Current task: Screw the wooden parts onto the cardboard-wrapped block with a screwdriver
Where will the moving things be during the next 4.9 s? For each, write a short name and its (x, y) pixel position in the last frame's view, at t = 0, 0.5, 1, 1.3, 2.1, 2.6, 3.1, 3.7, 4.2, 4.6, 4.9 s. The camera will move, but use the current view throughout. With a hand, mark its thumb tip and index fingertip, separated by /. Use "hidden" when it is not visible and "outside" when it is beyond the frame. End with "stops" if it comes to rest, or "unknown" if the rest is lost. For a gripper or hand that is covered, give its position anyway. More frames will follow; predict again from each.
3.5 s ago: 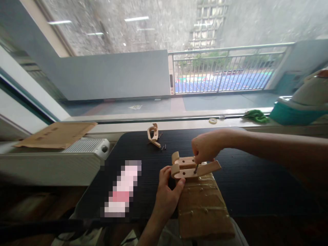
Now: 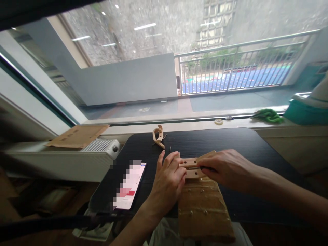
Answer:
black-handled screwdriver: (200, 167) (199, 166) (197, 169) (197, 170) (197, 165) (196, 169) (194, 167) (194, 169) (189, 168) (187, 169) (186, 169)
left hand: (184, 173)/(188, 174) (185, 173)/(190, 175) (184, 173)/(188, 173) (184, 172)/(189, 158) (183, 173)/(188, 157) (179, 175)/(181, 161) (183, 174)/(180, 168) (185, 176)/(183, 173) stops
right hand: (205, 168)/(196, 169) (203, 168)/(202, 172) (200, 171)/(198, 175) (200, 171)/(189, 172) (199, 165)/(201, 170) (198, 169)/(202, 174) (199, 168)/(206, 173) (195, 169)/(198, 174) (196, 164)/(200, 171) (197, 166)/(198, 172) (196, 166)/(197, 172)

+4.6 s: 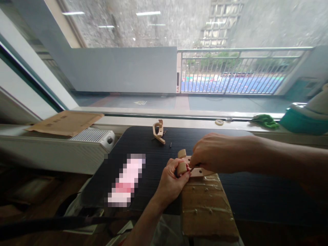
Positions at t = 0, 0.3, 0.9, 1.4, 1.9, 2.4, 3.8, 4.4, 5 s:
right hand: (206, 163)/(207, 170) (204, 164)/(205, 170) (203, 162)/(205, 167) (200, 164)/(201, 165) (196, 166)/(203, 168) (200, 165)/(201, 172) (195, 164)/(202, 167) (198, 165)/(203, 168) (204, 161)/(201, 168)

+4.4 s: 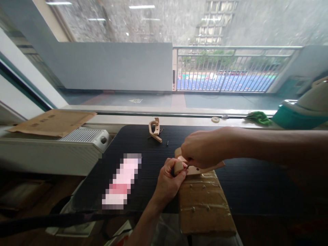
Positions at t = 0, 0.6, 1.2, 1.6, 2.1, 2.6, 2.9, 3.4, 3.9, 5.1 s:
left hand: (186, 170)/(185, 169) (187, 170)/(185, 170) (187, 170)/(184, 169) (186, 170)/(186, 170) (186, 171)/(185, 170) (187, 171)/(186, 170) (186, 171)/(185, 171) (186, 170)/(185, 170) (187, 171)/(185, 171) (183, 177)/(179, 162)
right hand: (195, 163)/(200, 166) (201, 159)/(198, 166) (201, 159)/(199, 166) (191, 160)/(201, 164) (198, 159)/(201, 167) (197, 165)/(196, 164) (197, 161)/(198, 167) (197, 163)/(197, 162) (190, 162)/(199, 165) (196, 166)/(192, 165)

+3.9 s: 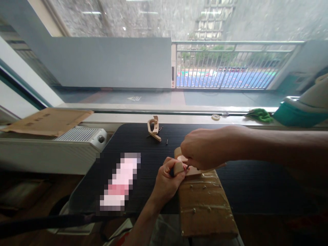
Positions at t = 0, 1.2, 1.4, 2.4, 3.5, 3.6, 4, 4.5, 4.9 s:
black-handled screwdriver: (189, 164) (192, 161) (192, 162) (190, 160) (195, 161) (194, 162) (190, 160) stops
left hand: (187, 171)/(185, 171) (183, 177)/(179, 161) (185, 174)/(180, 160) (186, 171)/(183, 162) stops
right hand: (190, 162)/(200, 165) (196, 167)/(192, 165) (201, 163)/(201, 166) (192, 161)/(199, 165) (204, 162)/(202, 165) (205, 159)/(202, 165) (191, 159)/(199, 162) (199, 162)/(201, 164) (194, 161)/(197, 160)

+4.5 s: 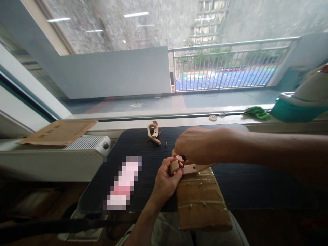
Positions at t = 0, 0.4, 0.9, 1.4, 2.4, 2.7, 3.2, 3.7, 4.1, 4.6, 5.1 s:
black-handled screwdriver: (184, 159) (184, 157) (186, 155) (198, 154) (218, 158) (214, 160) (216, 161) (200, 168) (187, 174) (189, 178) (185, 176)
cardboard-wrapped block: (201, 195) (201, 195) (201, 195) (201, 195) (205, 191) (201, 184) (201, 181) (203, 189) (205, 199) (209, 205) (210, 204)
curved wooden hook: (194, 168) (194, 168) (194, 168) (192, 168) (195, 175) (196, 174) (196, 175) (194, 177) (192, 174) (194, 174) (191, 173)
curved wooden hook: (176, 154) (176, 154) (176, 154) (176, 154) (191, 156) (191, 154) (191, 154) (191, 157) stops
small dark screw: hidden hidden hidden (183, 168) (186, 176) (186, 176) (186, 176) (186, 177) hidden hidden hidden
left hand: (183, 169)/(180, 163) (183, 169)/(180, 163) (183, 169)/(180, 163) (181, 174)/(180, 165) (177, 187)/(176, 172) (180, 188)/(179, 173) (179, 189)/(179, 173) (179, 188)/(179, 173) (181, 185)/(184, 174) (183, 184)/(186, 171) (184, 184)/(185, 172)
right hand: (190, 160)/(193, 162) (187, 159)/(190, 158) (191, 151)/(194, 155) (203, 151)/(208, 158) (216, 162)/(210, 156) (213, 164)/(206, 158) (214, 168)/(207, 159) unknown

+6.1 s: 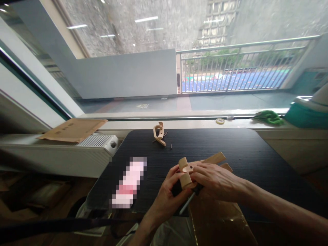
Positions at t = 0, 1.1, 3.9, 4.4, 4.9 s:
black-handled screwdriver: (195, 192) (191, 191) hidden hidden (201, 183)
cardboard-wrapped block: (219, 215) (222, 216) (197, 178) (199, 183) (207, 200)
curved wooden hook: (198, 178) (199, 179) (197, 186) (199, 185) (201, 182)
left hand: (191, 188)/(191, 175) (192, 192)/(189, 179) (185, 190)/(188, 185) (188, 195)/(187, 183) (191, 195)/(189, 185)
right hand: (196, 182)/(188, 182) (198, 187)/(192, 187) (193, 181)/(201, 185) (192, 181)/(190, 185) (203, 177)/(191, 174)

